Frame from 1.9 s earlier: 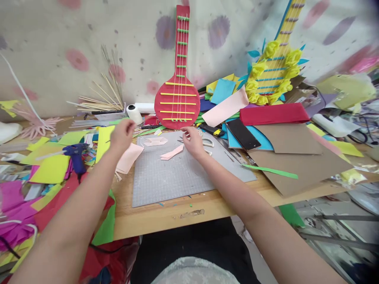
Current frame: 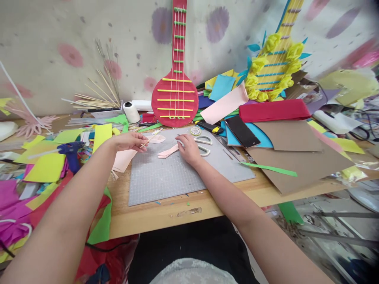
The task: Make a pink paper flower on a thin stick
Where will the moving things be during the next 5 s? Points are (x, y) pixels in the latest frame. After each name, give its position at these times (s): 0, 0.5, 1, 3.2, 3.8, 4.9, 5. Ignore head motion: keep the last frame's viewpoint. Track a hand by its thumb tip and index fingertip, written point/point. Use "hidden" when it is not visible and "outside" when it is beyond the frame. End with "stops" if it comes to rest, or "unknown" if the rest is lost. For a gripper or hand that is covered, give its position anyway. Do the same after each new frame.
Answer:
short wooden stick: (179, 143) (166, 151) (168, 141) (174, 138) (174, 140) (171, 142) (171, 141)
long thin bamboo skewer: (151, 138) (120, 143) (120, 143) hidden hidden hidden hidden
stack of pink paper squares: (123, 159) (123, 159) (124, 157) (130, 148) (125, 151) stops
long green crepe paper strip: (102, 219) (102, 219) (102, 219) (102, 219) (102, 219) (101, 195) (99, 194)
left hand: (150, 143)/(148, 144) (159, 147)/(158, 150) (123, 156)/(115, 148) (125, 151)/(127, 146) (113, 152)/(103, 148) (112, 153)/(106, 146) (123, 144)/(119, 134)
right hand: (179, 143)/(174, 139) (170, 151)/(170, 152) (175, 145)/(176, 148) (179, 143)/(177, 142) stops

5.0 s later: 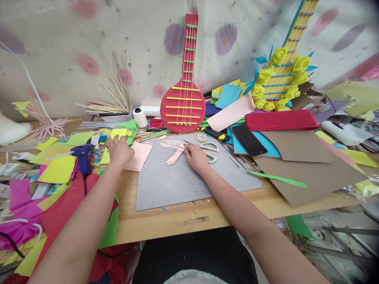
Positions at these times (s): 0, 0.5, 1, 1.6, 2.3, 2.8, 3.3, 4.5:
red paper guitar: (184, 95) (184, 95) (184, 94) (122, 82) (101, 81) (87, 81) (91, 84) (100, 80)
long green crepe paper strip: (114, 197) (111, 150) stops
left hand: (131, 148)/(128, 138) (137, 141)/(135, 138) (174, 125)/(172, 119) (134, 126)/(126, 123) (123, 125)/(115, 122) (115, 126)/(106, 123) (113, 126)/(105, 123) (119, 123)/(112, 120)
right hand: (186, 150)/(184, 149) (195, 126)/(199, 119) (201, 122)/(205, 111) (193, 130)/(188, 125) (167, 134)/(165, 136) (177, 123)/(174, 122) (181, 117)/(178, 118) (178, 121)/(178, 122)

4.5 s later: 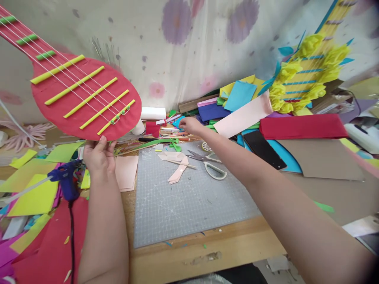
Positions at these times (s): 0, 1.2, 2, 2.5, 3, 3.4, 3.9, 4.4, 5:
red paper guitar: (71, 85) (143, 87) (178, 103) (180, 100) stops
short wooden stick: (182, 164) (190, 165) (214, 129) (213, 131) (211, 149) (218, 139) (222, 151) hidden hidden
left hand: (108, 137)/(98, 133) (144, 137)/(139, 134) (165, 145)/(159, 138) (166, 137)/(161, 131) (167, 162)/(168, 152) (142, 161)/(139, 152) (170, 159)/(168, 161) (172, 156)/(171, 156) (175, 160)/(171, 152)
right hand: (180, 126)/(179, 127) (193, 165)/(198, 161) (217, 138)/(214, 140) (216, 142)/(215, 135) (202, 163)/(200, 152) (208, 160)/(206, 151) (214, 160)/(210, 148) (202, 161)/(199, 159) (202, 163)/(199, 160)

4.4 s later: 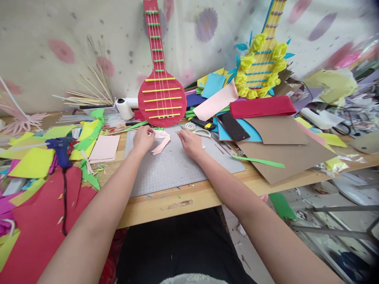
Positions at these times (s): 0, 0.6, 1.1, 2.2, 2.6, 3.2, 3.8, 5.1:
left hand: (156, 134)/(155, 134) (158, 137)/(155, 132) (165, 151)/(161, 142) (162, 149)/(153, 130) (163, 148)/(154, 131) (158, 145)/(157, 128) (159, 146)/(156, 130) (168, 149)/(167, 139)
right hand: (179, 134)/(179, 136) (181, 139)/(180, 138) (189, 132)/(185, 131) (169, 139)/(171, 125) (167, 140)/(166, 134) (166, 145)/(163, 144) (166, 145)/(164, 145) (170, 140)/(169, 139)

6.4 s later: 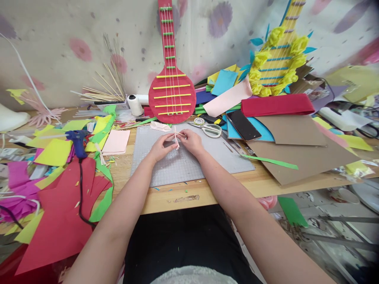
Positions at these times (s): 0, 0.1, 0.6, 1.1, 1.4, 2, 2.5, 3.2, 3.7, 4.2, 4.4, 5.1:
left hand: (177, 145)/(175, 134) (176, 145)/(176, 135) (173, 141)/(174, 138) (171, 139)/(171, 140) (170, 141)/(172, 140) (170, 141)/(171, 140) (169, 142)/(170, 142) (170, 143)/(169, 142) (171, 144)/(171, 144) (170, 143)/(170, 142) (169, 142)/(169, 142) (166, 142)/(166, 142)
right hand: (178, 136)/(178, 136) (178, 136)/(178, 136) (176, 137)/(175, 137) (175, 140)/(173, 136) (174, 140)/(173, 138) (174, 141)/(174, 140) (176, 142)/(175, 141) (177, 142)/(174, 138) (173, 144)/(173, 141) (176, 142)/(174, 141) (178, 140)/(175, 139) (183, 136)/(179, 136)

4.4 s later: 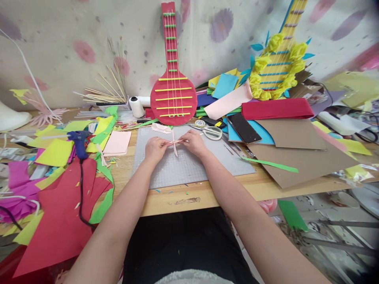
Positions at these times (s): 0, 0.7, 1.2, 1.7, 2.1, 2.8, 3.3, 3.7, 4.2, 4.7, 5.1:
folded pink paper petals: (174, 144) (173, 143) (170, 142) (171, 143) (173, 139) (172, 138) stops
left hand: (170, 143)/(170, 144) (167, 143)/(167, 144) (167, 145)/(163, 137) (156, 135)/(156, 136) (174, 147)/(170, 143) (171, 146)/(171, 141) (171, 148)/(172, 141) (170, 147)/(172, 141) (172, 144)/(170, 135) (171, 143)/(168, 132) (171, 143)/(169, 132)
right hand: (179, 142)/(176, 141) (183, 138)/(180, 138) (185, 132)/(185, 130) (186, 132)/(185, 133) (182, 135)/(179, 134) (176, 144)/(171, 144) (174, 147)/(172, 145) (175, 146)/(172, 145) (176, 144)/(173, 143) stops

